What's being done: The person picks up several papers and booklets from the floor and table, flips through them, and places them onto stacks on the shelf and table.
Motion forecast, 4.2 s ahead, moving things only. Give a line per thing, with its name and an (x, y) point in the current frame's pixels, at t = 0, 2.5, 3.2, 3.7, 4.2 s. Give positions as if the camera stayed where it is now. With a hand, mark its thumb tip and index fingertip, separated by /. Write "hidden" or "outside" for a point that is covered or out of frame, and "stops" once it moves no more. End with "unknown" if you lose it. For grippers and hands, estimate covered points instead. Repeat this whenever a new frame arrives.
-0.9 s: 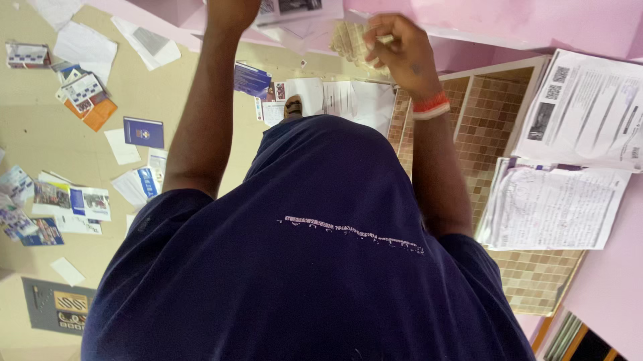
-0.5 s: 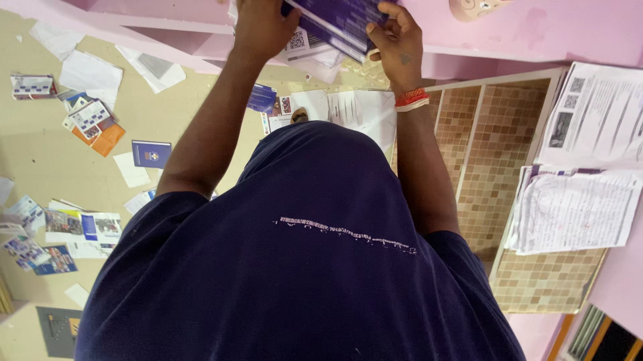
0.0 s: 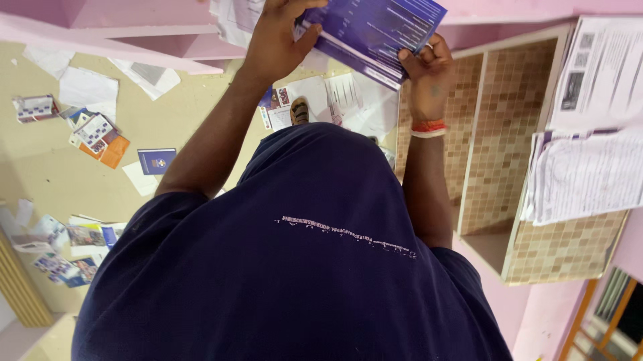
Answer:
purple booklets: (374, 32) (630, 75) stops
printed sheet with QR codes: (239, 18) (310, 32) (272, 35) (305, 48) (388, 91)
right hand: (399, 45)/(412, 27) (346, 47)/(339, 17) (322, 51)/(321, 37) (352, 35)/(337, 29) (409, 90)/(411, 81)

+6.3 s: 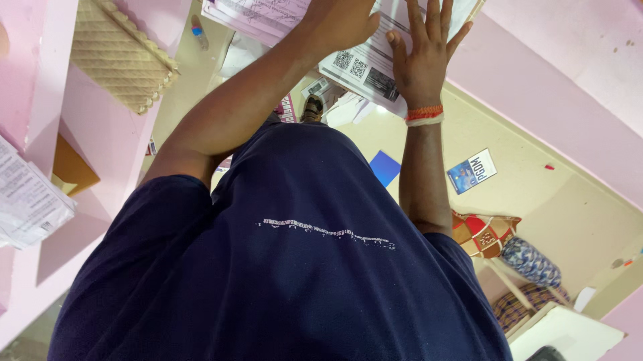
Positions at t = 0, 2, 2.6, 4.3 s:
printed sheet with QR codes: (394, 45) (287, 97) (287, 97) hidden
white MBA form: (26, 196) (12, 209) (57, 191) (333, 78)
left hand: (370, 28)/(371, 8) (22, 217)/(21, 217) (71, 193)/(32, 178) (297, 61)/(288, 44)
right hand: (387, 31)/outside (55, 154)/(51, 148) (114, 150)/(109, 143) (351, 86)/(355, 73)

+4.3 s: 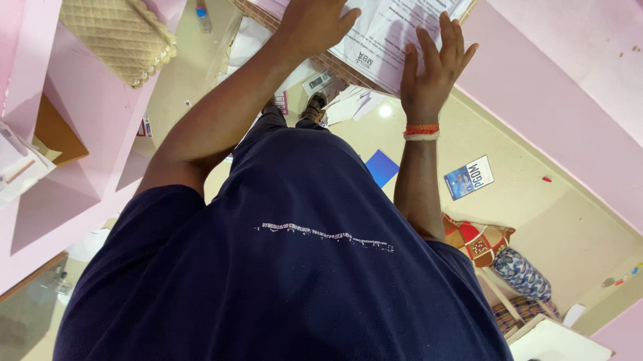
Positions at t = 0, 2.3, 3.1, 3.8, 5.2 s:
white MBA form: (394, 35) outside outside outside hidden
creased sheet with QR codes: (18, 165) outside (94, 145) (231, 118) (393, 12)
left hand: (358, 15)/outside outside outside/(9, 162) (154, 92)/(150, 77) unknown
right hand: (410, 46)/(416, 32) (12, 148)/outside (40, 95)/(42, 88) (199, 96)/(208, 90) outside

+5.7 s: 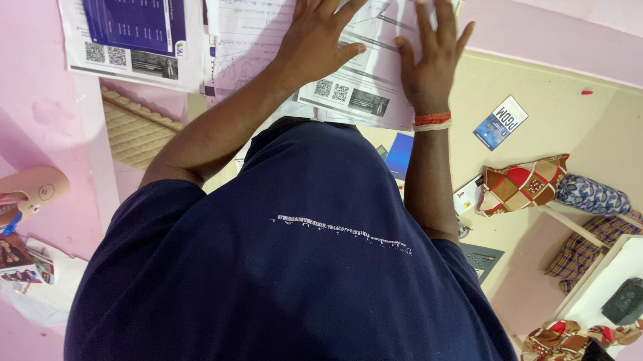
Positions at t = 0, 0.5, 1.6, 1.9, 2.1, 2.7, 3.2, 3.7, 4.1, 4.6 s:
creased sheet with QR codes: (367, 62) (381, 65) (370, 42) stops
torn white sheet with orange stripes: hidden (127, 292) (127, 292) (127, 292) (127, 292) (127, 292) (125, 287) (119, 298) (121, 323) (181, 288)
left hand: (363, 50)/outside (369, 47)/outside (296, 208)/(288, 201) (302, 254)/(298, 250) (286, 263)/(282, 258) (188, 295)/(181, 291) (159, 296)/(151, 293) (153, 311)/(144, 307) (141, 339)/(134, 326) (195, 275)/(205, 282)
right hand: (399, 38)/(419, 3) (413, 31)/outside (299, 190)/(291, 188) (285, 225)/(283, 220) (247, 251)/(246, 244) (155, 275)/(130, 293) (129, 265)/(121, 280) (134, 275)/(129, 286) (127, 305)/(123, 321) (198, 289)/(191, 305)

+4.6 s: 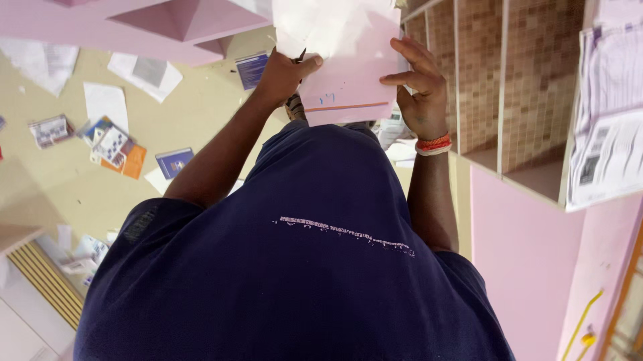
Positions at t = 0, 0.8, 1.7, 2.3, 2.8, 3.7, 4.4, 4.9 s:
torn white sheet with orange stripes: (344, 55) (518, 154) (605, 163) (625, 161) outside stops
left hand: (316, 64)/(298, 81) (495, 132)/(498, 93) (618, 127)/(620, 115) (635, 130)/outside outside (478, 142)/(482, 138) (299, 41)/(300, 58) (300, 7)/(306, 11)
right hand: (390, 81)/(383, 80) (542, 175)/(559, 166) (611, 183)/(640, 185) (615, 173)/(629, 174) (642, 196)/outside (493, 135)/(488, 128) (351, 67)/(346, 39) outside

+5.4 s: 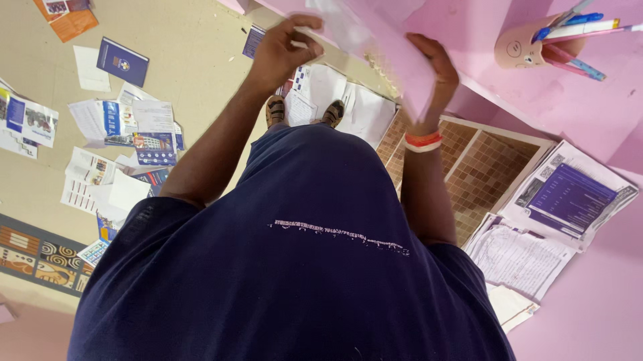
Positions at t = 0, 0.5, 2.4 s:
stained sheet with QR codes: (387, 45) (401, 78) (514, 286)
left hand: (320, 55)/(315, 33) (322, 41)/(345, 23) (495, 241)/(502, 233)
right hand: (408, 54)/(410, 43) (444, 82)/(442, 80) (496, 277)/(520, 288)

